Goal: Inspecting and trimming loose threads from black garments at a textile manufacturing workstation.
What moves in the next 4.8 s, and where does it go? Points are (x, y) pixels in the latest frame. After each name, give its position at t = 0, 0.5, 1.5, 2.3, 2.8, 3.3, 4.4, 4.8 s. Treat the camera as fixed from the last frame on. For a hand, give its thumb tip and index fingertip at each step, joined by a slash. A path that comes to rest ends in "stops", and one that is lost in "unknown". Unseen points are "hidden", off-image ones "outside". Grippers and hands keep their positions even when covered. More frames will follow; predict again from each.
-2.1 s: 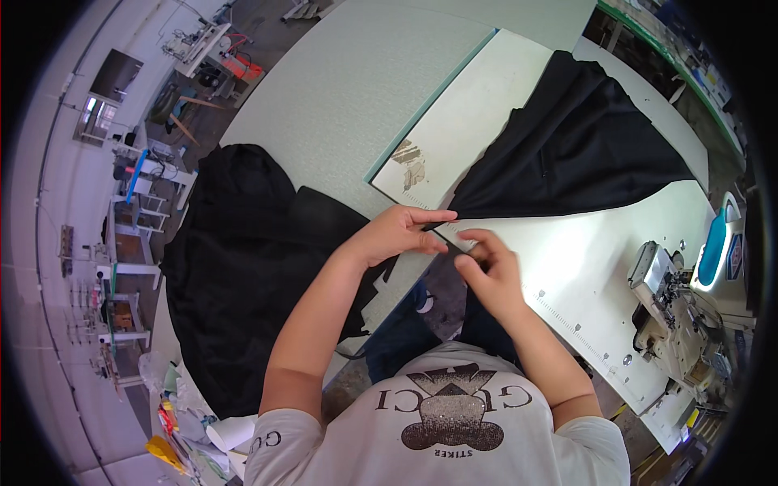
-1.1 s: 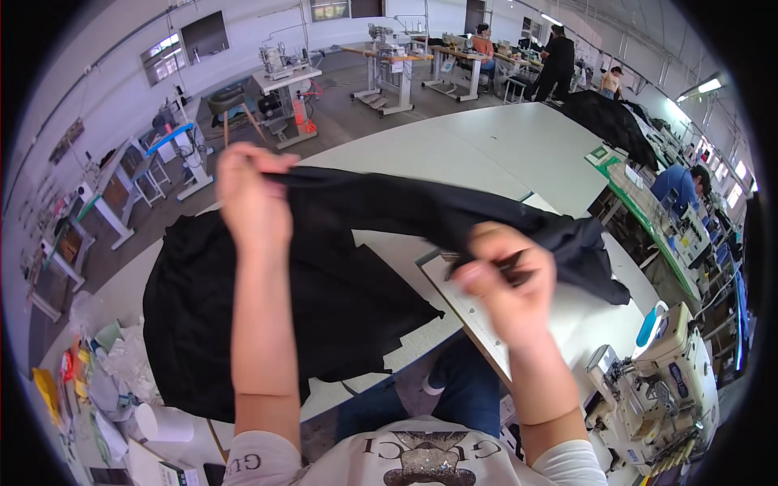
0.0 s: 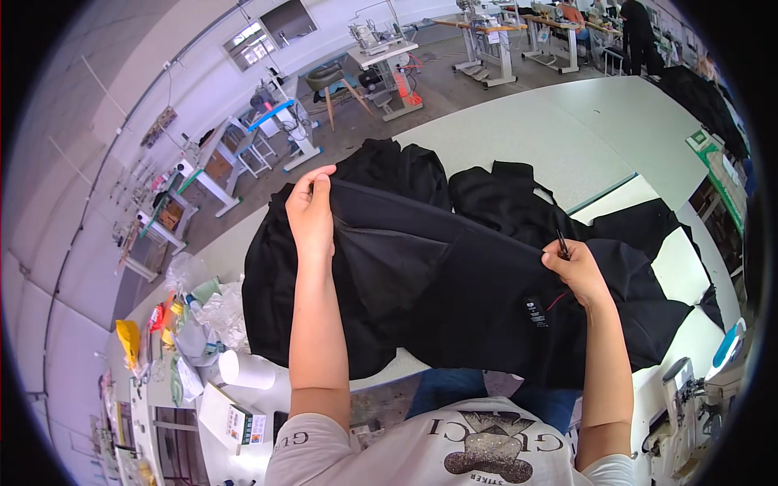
black thread snips: (563, 245) (572, 264) (607, 285) (652, 268) hidden hidden hidden (557, 305)
black garment: (486, 286) (494, 295) (529, 290) (486, 267) (563, 269) (520, 77) (409, 256) (399, 244)
black garment: hidden hidden hidden (703, 271) (703, 271) (703, 271) (658, 275) (665, 279)
left hand: (322, 175)/(331, 170) (294, 179)/(301, 170) (467, 240)/(467, 245) (228, 229)/(255, 221) (366, 346)/(378, 307) (160, 68)/(162, 59) (585, 298)/(576, 303) (592, 306)/(581, 304)
right hand: (544, 257)/(545, 259) (556, 276)/(557, 277) (596, 305)/(591, 298) (643, 272)/(644, 267) (746, 245)/(738, 238) unknown

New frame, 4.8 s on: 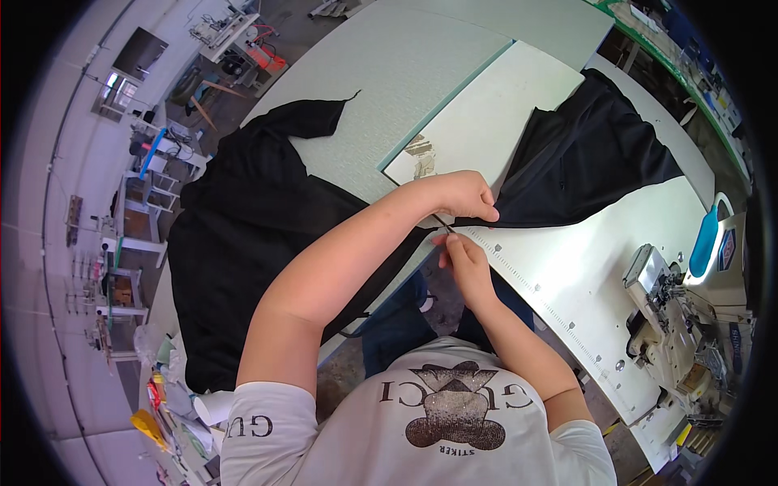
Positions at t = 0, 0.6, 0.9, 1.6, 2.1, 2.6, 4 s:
black thread snips: (449, 231) (583, 239) (553, 212) (389, 239) (421, 229) (457, 209) (543, 170)
black garment: (583, 158) (596, 116) (258, 280) (297, 275) (271, 283) (274, 283) (421, 244)
left hand: (494, 217)/(478, 221) (360, 129)/(363, 116) (86, 328)/(87, 340) (168, 248)/(176, 237) (179, 254)/(167, 243) (173, 259)/(163, 247) (335, 200)/(343, 196)
right hand: (453, 236)/(436, 246) (556, 216)/(587, 186) (542, 199)/(530, 158) (391, 259)/(387, 232) (433, 236)/(428, 226) (456, 207)/(455, 205) (536, 196)/(542, 176)

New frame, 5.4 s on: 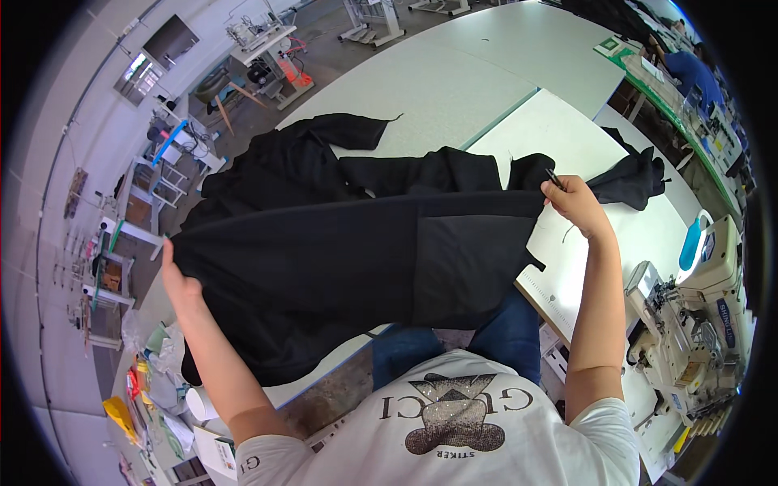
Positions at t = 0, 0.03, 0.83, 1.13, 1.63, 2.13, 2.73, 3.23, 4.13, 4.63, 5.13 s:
black thread snips: (554, 180) (559, 177) hidden hidden (475, 282) (494, 289) (518, 297) (546, 234) (428, 222) (358, 186) (287, 229)
black garment: (377, 249) (377, 248) (282, 110) (245, 239) (306, 238) stops
black garment: (632, 179) (632, 179) (632, 179) (632, 179) (632, 179) (592, 201) (602, 191) (444, 197) (350, 267) (274, 285) (229, 329)
left hand: (166, 242)/(175, 235) (176, 238)/(182, 232) (53, 144)/(59, 124) (102, 320)/(94, 310) (340, 243)/(348, 237) (490, 254)/(482, 250) (498, 223)/(498, 236) (131, 362)/(133, 364) (213, 252)/(220, 245) (156, 266)/(146, 257) (153, 276)/(136, 262)
right hand: (543, 185)/(550, 201) (546, 181)/(552, 197) (582, 146)/(568, 160) (448, 250)/(452, 258) (470, 283)/(458, 270) (469, 276)/(456, 285) (500, 289)/(505, 272) (516, 219)/(543, 196) (423, 226)/(427, 210) (343, 200)/(343, 197) (288, 261)/(292, 245)

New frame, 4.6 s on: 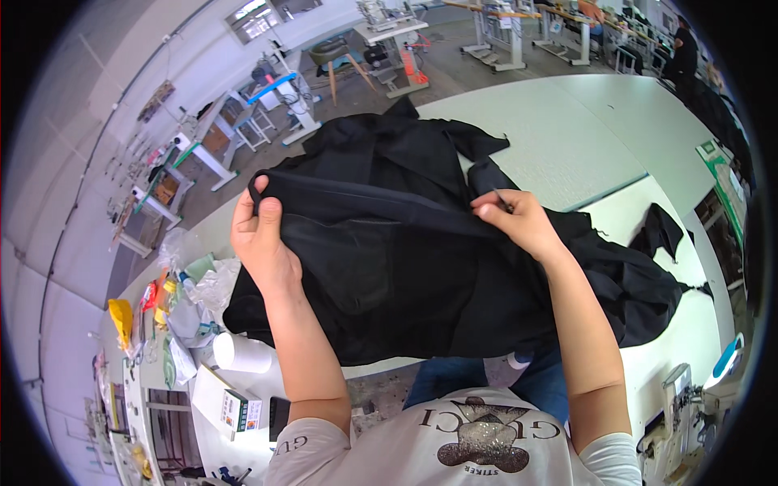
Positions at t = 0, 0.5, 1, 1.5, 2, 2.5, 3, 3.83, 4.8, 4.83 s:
black thread snips: (502, 204) (445, 219) (589, 272) (603, 289) (585, 283) (643, 318) (684, 299) hidden (567, 325) (567, 324)
black garment: (450, 273) (440, 291) (478, 287) (557, 296) (572, 290) (562, 280) (533, 269) (539, 203) (431, 246) (424, 242)
left hand: (269, 196)/(257, 181) (262, 204)/(245, 181) (249, 196)/(238, 181) (365, 193)/(360, 175) (563, 320)/(557, 278) (447, 210)/(455, 209) (260, 167)/(281, 159) (396, 65)/(393, 61) (473, 258)/(487, 249) (505, 262)/(518, 257)
right hand: (485, 211)/(482, 208) (433, 251)/(441, 237) (580, 294)/(586, 288) (588, 306)/(590, 304) (574, 299)/(576, 296) (639, 326)/(647, 313) (671, 302)/(677, 300) unknown

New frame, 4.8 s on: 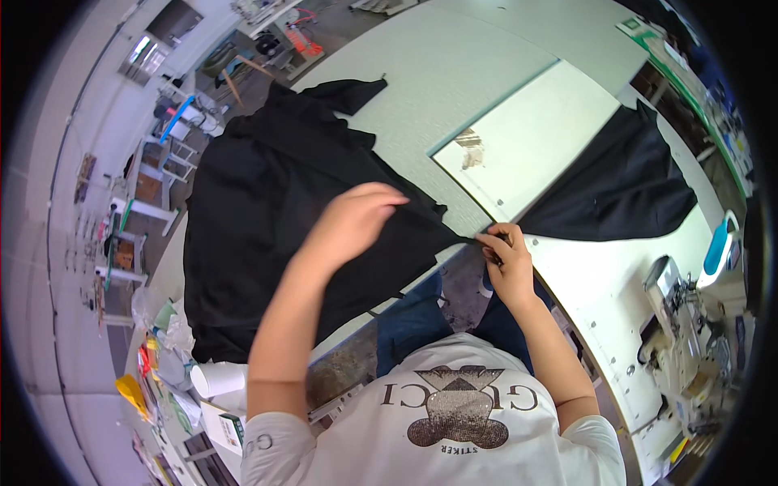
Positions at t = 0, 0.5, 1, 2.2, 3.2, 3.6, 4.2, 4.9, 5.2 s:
black thread snips: (497, 249) (525, 254) (560, 260) (491, 200) (512, 217) (548, 200) (577, 194) (504, 152) (461, 133)
black garment: (298, 225) (274, 238) stops
black garment: (617, 188) (622, 184) (635, 162) (344, 268) (360, 264) (381, 273) (425, 257) (484, 243) (436, 187)
left hand: (388, 211)/(401, 201) (501, 221)/(494, 221) (504, 192)/(500, 202) (215, 218)/(209, 208) (197, 227)/(188, 218) (157, 260)/(150, 252) (214, 253)/(207, 241) (373, 282)/(375, 268) (414, 272)/(431, 269)
right hand: (494, 258)/(484, 240) (480, 239)/(462, 251) (530, 253)/(561, 223) (477, 222)/(482, 223) (503, 246)/(507, 238) (541, 229)/(543, 221) (572, 216)/(578, 210) unknown

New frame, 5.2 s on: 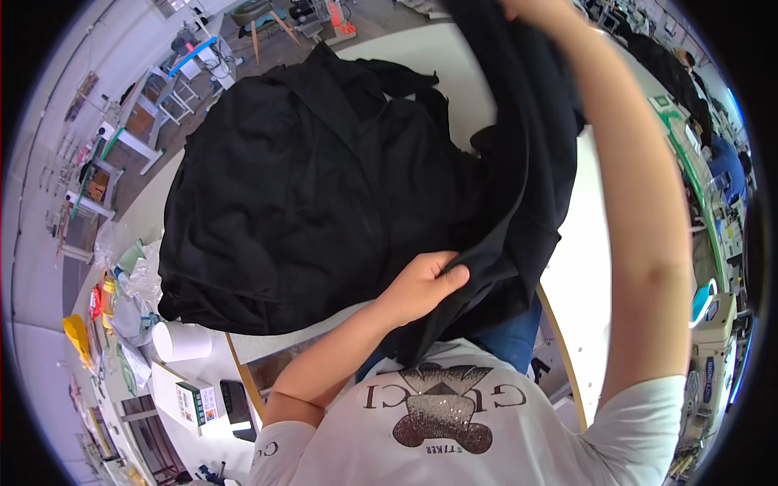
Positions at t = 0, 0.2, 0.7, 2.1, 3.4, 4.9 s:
black thread snips: (543, 156) (523, 134) (508, 314) (591, 366) (571, 314) (572, 318)
black garment: (511, 194) (491, 220) (507, 199) (546, 219) (540, 221) (540, 217)
left hand: (469, 267)/(477, 269) (466, 246)/(482, 258) (466, 208)/(502, 211) (565, 305)/(567, 279) (567, 306)/(567, 283) (563, 301)/(563, 299)
right hand: outside (509, 133)/(501, 130) (477, 317)/(508, 301) (588, 372)/(597, 352) (568, 318)/(575, 316) (569, 319)/(575, 320)

